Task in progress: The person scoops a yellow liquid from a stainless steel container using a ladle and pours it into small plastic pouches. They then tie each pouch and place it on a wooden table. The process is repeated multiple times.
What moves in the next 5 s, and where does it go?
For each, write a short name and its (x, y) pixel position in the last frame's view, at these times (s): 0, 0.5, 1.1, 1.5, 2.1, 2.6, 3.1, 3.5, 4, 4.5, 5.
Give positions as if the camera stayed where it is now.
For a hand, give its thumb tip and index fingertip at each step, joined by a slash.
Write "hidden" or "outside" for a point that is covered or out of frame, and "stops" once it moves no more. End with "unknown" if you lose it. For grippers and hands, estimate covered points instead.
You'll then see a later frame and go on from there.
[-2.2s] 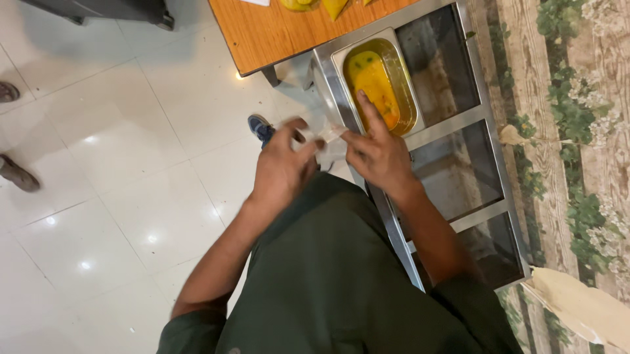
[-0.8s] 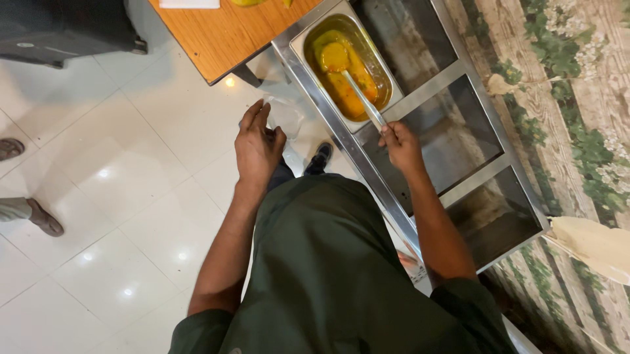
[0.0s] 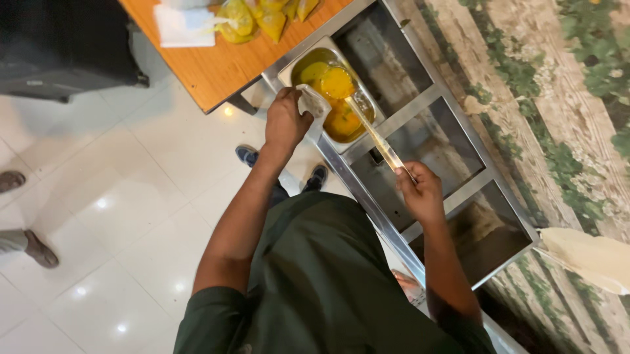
steel ladle: (366, 124) (370, 134) (368, 131) (379, 128) (343, 129) (343, 124) (342, 118) stops
small clear plastic pouch: (313, 103) (324, 97) (322, 97) (322, 94) (312, 92) (315, 109) (312, 130) (305, 147) (304, 155) (284, 148) (290, 173)
left hand: (307, 113)/(299, 91) (324, 107)/(319, 82) (319, 105)/(312, 79) (316, 105)/(310, 78) (309, 108)/(300, 80) (308, 120)/(300, 108) (287, 132)/(284, 131) (263, 151)/(309, 163) (318, 163)/(324, 166) (287, 175)/(283, 160) (277, 173)/(273, 158)
right hand: (398, 169)/(398, 170) (395, 186)/(399, 182) (395, 189)/(396, 175) (403, 185)/(405, 170) (364, 158)/(357, 143) (328, 120)/(329, 122) (339, 125)/(332, 120) (309, 150)/(313, 149) (330, 179)/(329, 174) (304, 164)/(303, 161) (286, 163)/(287, 164)

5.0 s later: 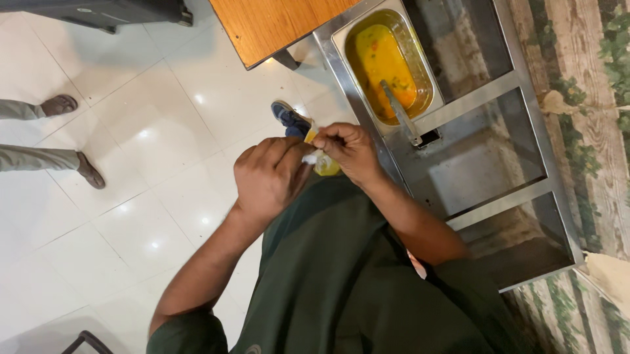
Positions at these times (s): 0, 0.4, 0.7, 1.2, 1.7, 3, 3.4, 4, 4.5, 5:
small clear plastic pouch: (322, 157) (311, 141) (306, 149) (305, 123) (305, 100) (258, 80) (268, 43) outside stops
small clear plastic pouch: hidden hidden hidden hidden hidden hidden hidden hidden outside (290, 17)
left hand: (309, 160)/(308, 143) (301, 148)/(296, 145) (299, 141)/(297, 142) (305, 141)/(294, 125) (300, 124)/(301, 121) (252, 97)/(263, 109) (251, 56)/(256, 65) (216, 1)/outside outside (253, 49)/(259, 54)
right hand: (317, 142)/(318, 143) (315, 151)/(317, 144) (317, 140)/(305, 137) (317, 135)/(309, 129) (316, 130)/(307, 112) (264, 103)/(262, 91) (277, 38)/(278, 37) (300, 24)/outside outside outside

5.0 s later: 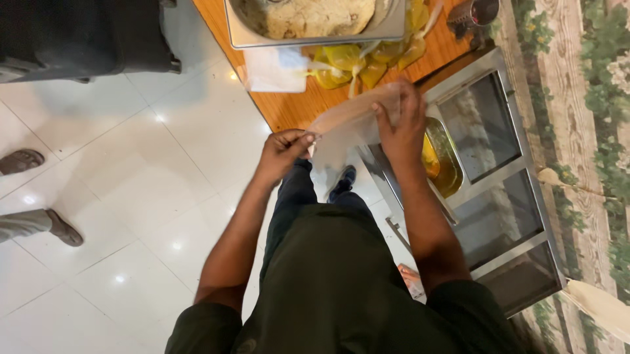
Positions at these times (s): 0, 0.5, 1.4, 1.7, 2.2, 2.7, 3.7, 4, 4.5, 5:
steel ladle: (440, 202) (440, 202) (440, 202) (440, 202) (428, 212) (414, 190) (434, 193) (424, 190) (430, 200) (458, 228)
small clear plastic pouch: (352, 126) (355, 180) (419, 234) (438, 272) (404, 252) (375, 216) (382, 197) (384, 195) (397, 189) (405, 177)
left hand: (310, 139)/(313, 141) (365, 195)/(358, 199) (399, 246)/(395, 229) (419, 297)/(438, 297) (388, 264)/(396, 249) (362, 228)/(361, 209) (371, 210)/(369, 190) (372, 209)/(371, 188) (387, 201)/(388, 178) (398, 188)/(399, 166)
right hand: (378, 104)/(400, 86) (385, 202)/(383, 197) (430, 238)/(438, 239) (446, 278)/(451, 269) (436, 245)/(452, 228) (425, 212)/(428, 211) (444, 224)/(453, 210) (434, 207)/(431, 208) (449, 234)/(439, 231) (474, 274)/(465, 264)

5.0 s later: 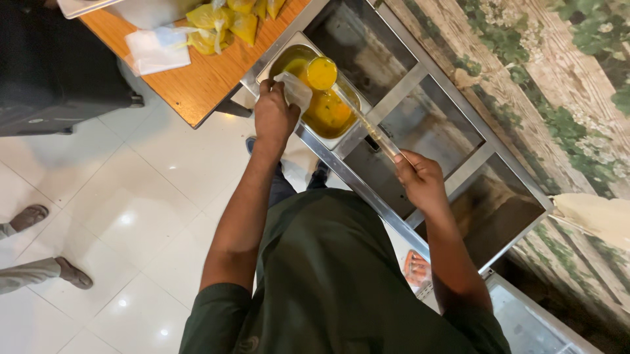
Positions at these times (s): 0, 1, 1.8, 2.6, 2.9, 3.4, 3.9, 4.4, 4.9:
steel ladle: (358, 115) (340, 119) (336, 93) stops
small clear plastic pouch: (294, 91) (294, 92) (278, 97) (273, 118) (262, 120) (266, 135) (240, 131) (234, 133) (258, 136)
left hand: (293, 106)/(282, 83) (296, 97)/(283, 71) (281, 112)/(263, 87) (261, 130)/(257, 134) (229, 148)/(233, 148) (260, 121)/(285, 122) (259, 141)/(255, 148) (248, 141)/(234, 139) (239, 135)/(231, 119)
right hand: (398, 157)/(390, 154) (379, 176)/(380, 157) (333, 136)/(333, 125) (291, 108)/(283, 103) (276, 126)/(272, 119) (282, 140)/(279, 137) (270, 135)/(270, 130) (263, 148)/(265, 142) (262, 122)/(266, 121)

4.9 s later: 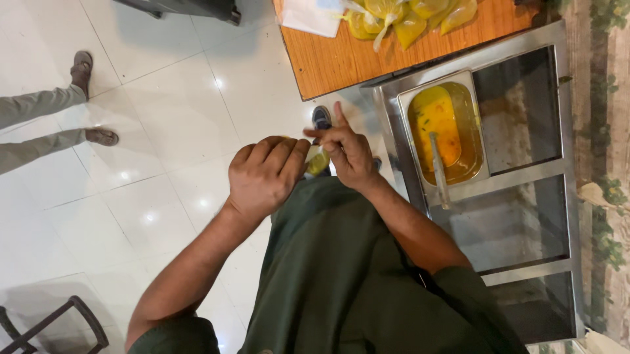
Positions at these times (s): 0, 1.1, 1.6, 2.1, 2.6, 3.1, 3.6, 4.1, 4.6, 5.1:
small clear plastic pouch: (316, 160) (307, 149) (309, 129) (322, 146) (324, 149) (336, 139) (331, 139) (357, 27) (390, 8) (395, 28)
left hand: (301, 154)/(303, 140) (295, 152)/(277, 133) (300, 145)/(298, 144) (233, 130)/(236, 122) (328, 169)/(328, 142) (337, 151)/(341, 143) (332, 150)/(333, 146) (299, 55)/(289, 37) (279, 16)/(274, 13) (262, 19)/outside
right hand: (325, 143)/(328, 141) (315, 146)/(304, 146) (314, 137)/(324, 124) (318, 145)/(322, 139) (325, 157)/(323, 153) (353, 141)/(352, 149) (350, 139)/(360, 151) (373, 29)/(371, 28) (387, 11)/outside (385, 14)/outside

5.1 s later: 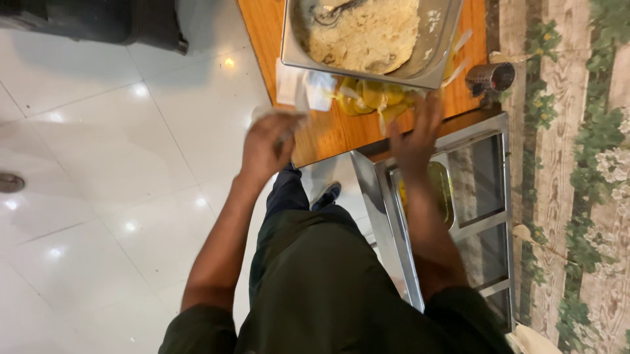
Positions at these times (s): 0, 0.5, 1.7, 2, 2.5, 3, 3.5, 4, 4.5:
steel ladle: (427, 231) (427, 231) (427, 231) (427, 231) (427, 231) (427, 231) (412, 207) (419, 217) (424, 218)
small clear plastic pouch: (288, 106) (353, 202) (382, 256) (389, 258) (410, 295) (420, 332) (368, 267) (362, 256) (369, 249)
left hand: (291, 135)/(301, 119) (321, 200)/(319, 196) (372, 265)/(365, 247) (373, 267)/(370, 256) (394, 306)/(408, 297) (405, 345)/(410, 341) (356, 273)/(359, 260) (353, 262)/(353, 245) (361, 257)/(363, 239)
right hand: (392, 117)/(421, 93) (388, 188)/(387, 180) (407, 246)/(399, 248) (402, 255)/(419, 246) (420, 302)/(420, 294) (431, 347)/(434, 336) (412, 227)/(421, 219) (427, 246)/(428, 244) (434, 239)/(434, 229)

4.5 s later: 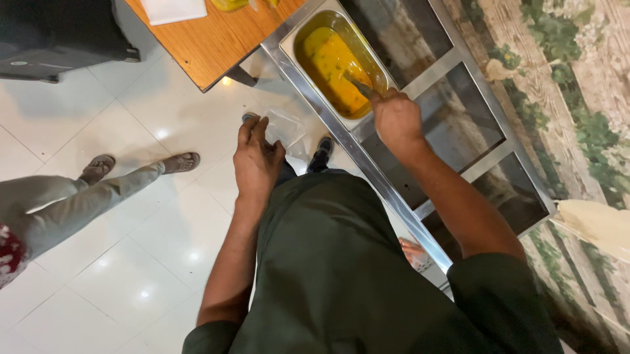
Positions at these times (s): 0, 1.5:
steel ladle: (361, 88) (381, 104)
small clear plastic pouch: (282, 130) (316, 70)
left hand: (278, 144)/(266, 119) (312, 80)/(302, 51)
right hand: (380, 103)/(376, 94) (414, 157)/(411, 143)

